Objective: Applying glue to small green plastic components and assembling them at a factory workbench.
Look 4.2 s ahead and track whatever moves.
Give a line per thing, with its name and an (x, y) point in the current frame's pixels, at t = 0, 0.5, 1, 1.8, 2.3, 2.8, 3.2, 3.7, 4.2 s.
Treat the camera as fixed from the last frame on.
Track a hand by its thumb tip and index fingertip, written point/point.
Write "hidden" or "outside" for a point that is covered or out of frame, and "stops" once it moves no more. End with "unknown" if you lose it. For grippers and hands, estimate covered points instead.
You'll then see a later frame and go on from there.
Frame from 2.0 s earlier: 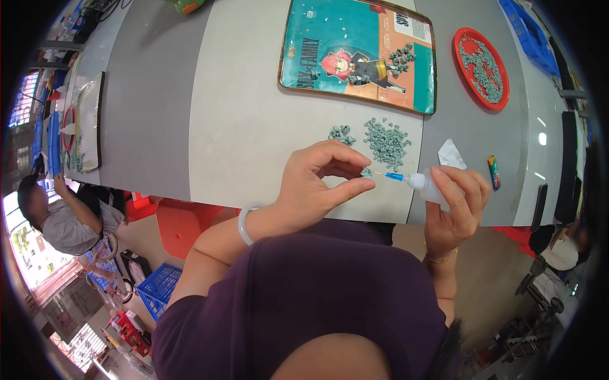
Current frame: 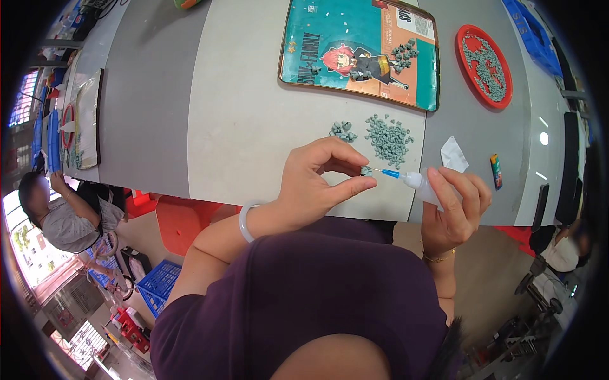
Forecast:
white glue bottle with blue needle tip: (424, 185) (425, 187) (426, 188) (425, 189) (463, 141) (460, 133) stops
small green plastic component: (366, 171) (367, 172) (367, 172) (366, 172) (359, 164) (352, 162) (357, 167) (364, 175) (366, 185)
tiny green plastic piece: hidden hidden hidden hidden hidden (397, 168) (396, 167) (378, 184) (370, 185)
left hand: (365, 184)/(364, 164) (366, 184)/(364, 164) (366, 185)/(364, 165) (365, 185)/(363, 167) (360, 175)/(358, 156) (352, 172)/(350, 153) (358, 177)/(357, 159) (365, 185)/(366, 168) (367, 193)/(368, 177)
right hand: (432, 186)/(432, 172) (433, 187)/(432, 175) (434, 187)/(432, 176) (437, 188)/(431, 177) (451, 143)/(461, 131) (409, 175)/(412, 172) (404, 174)/(403, 170) (384, 184)/(386, 179) (377, 188)/(378, 183)

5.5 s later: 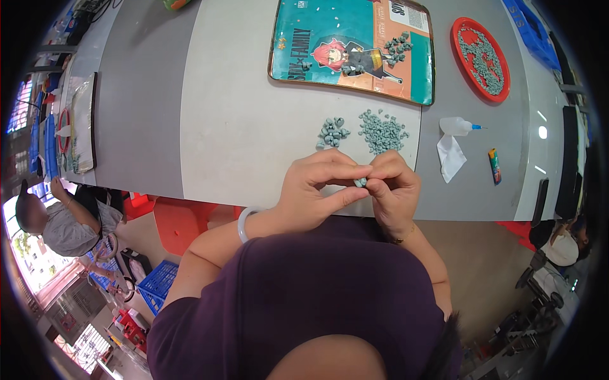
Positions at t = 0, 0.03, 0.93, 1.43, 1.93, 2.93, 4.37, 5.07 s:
white glue bottle with blue needle tip: (456, 126) (456, 126) (456, 126) (449, 142) (419, 178) (417, 186) (419, 183) (454, 130)
small green plastic component: hidden hidden hidden (350, 132) (357, 168) (358, 172) hidden (347, 167)
left hand: (356, 192)/(365, 172) (356, 194)/(365, 173) (341, 121)/(338, 117) (353, 143)/(350, 132) (357, 178)/(356, 158) (359, 184)/(357, 165) unknown
right hand: (361, 187)/(366, 178) (364, 187)/(367, 178) (460, 159)/(472, 152) (437, 146)/(440, 126) (415, 182)/(418, 160) (431, 189)/(425, 166) (431, 183)/(429, 165) (445, 137)/(466, 131)

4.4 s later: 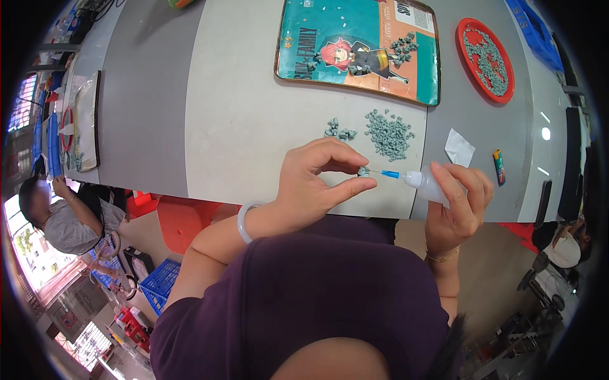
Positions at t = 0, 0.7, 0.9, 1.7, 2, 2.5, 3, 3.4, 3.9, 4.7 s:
white glue bottle with blue needle tip: (427, 184) (461, 131) stops
small green plastic component: hidden (354, 167) (358, 165) (361, 169) (364, 171) (367, 182) (370, 182) (374, 183) (375, 184) (378, 192)
tiny green plastic piece: hidden hidden hidden hidden (407, 151) (372, 182) hidden hidden hidden hidden
right hand: (437, 184)/(436, 166) (451, 138)/(472, 133) (419, 164)/(428, 160) (411, 158)/(412, 155) (412, 156)/(412, 153) (379, 187)/(380, 182) (372, 193)/(380, 187) (373, 189)/(383, 177) (376, 192)/(384, 179) (377, 199)/(379, 182)

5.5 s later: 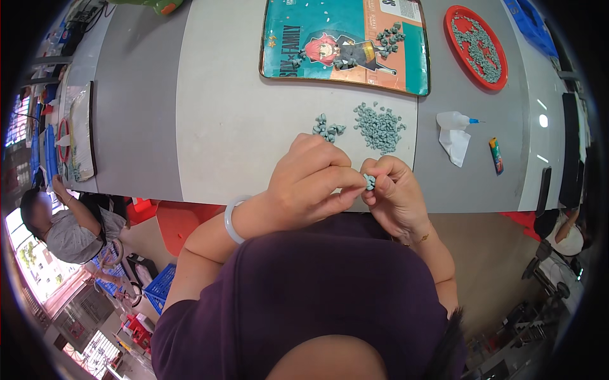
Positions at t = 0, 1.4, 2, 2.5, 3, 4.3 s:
white glue bottle with blue needle tip: (454, 121) (454, 121) (454, 121) (454, 121) (454, 121) (400, 169)
small green plastic component: (369, 181) (364, 174) (361, 177) (358, 168) hidden (299, 20)
left hand: (351, 184)/(358, 182) (351, 175)/(360, 165) (350, 180)/(359, 173) (356, 183)/(360, 163) (320, 79)/(319, 64) (344, 158)/(351, 147)
right hand: (379, 179)/(373, 173) (375, 174)/(370, 166) (369, 181)/(368, 178) (369, 171)/(368, 165) (401, 162)/(397, 156) (385, 179)/(387, 152)

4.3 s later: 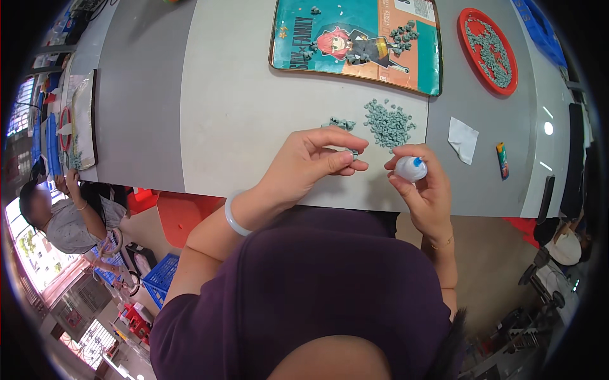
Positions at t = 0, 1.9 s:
white glue bottle with blue needle tip: (410, 169) (424, 178)
left hand: (354, 155)/(362, 145) (361, 176)/(366, 158)
right hand: (394, 178)/(397, 151) (433, 179)/(432, 164)

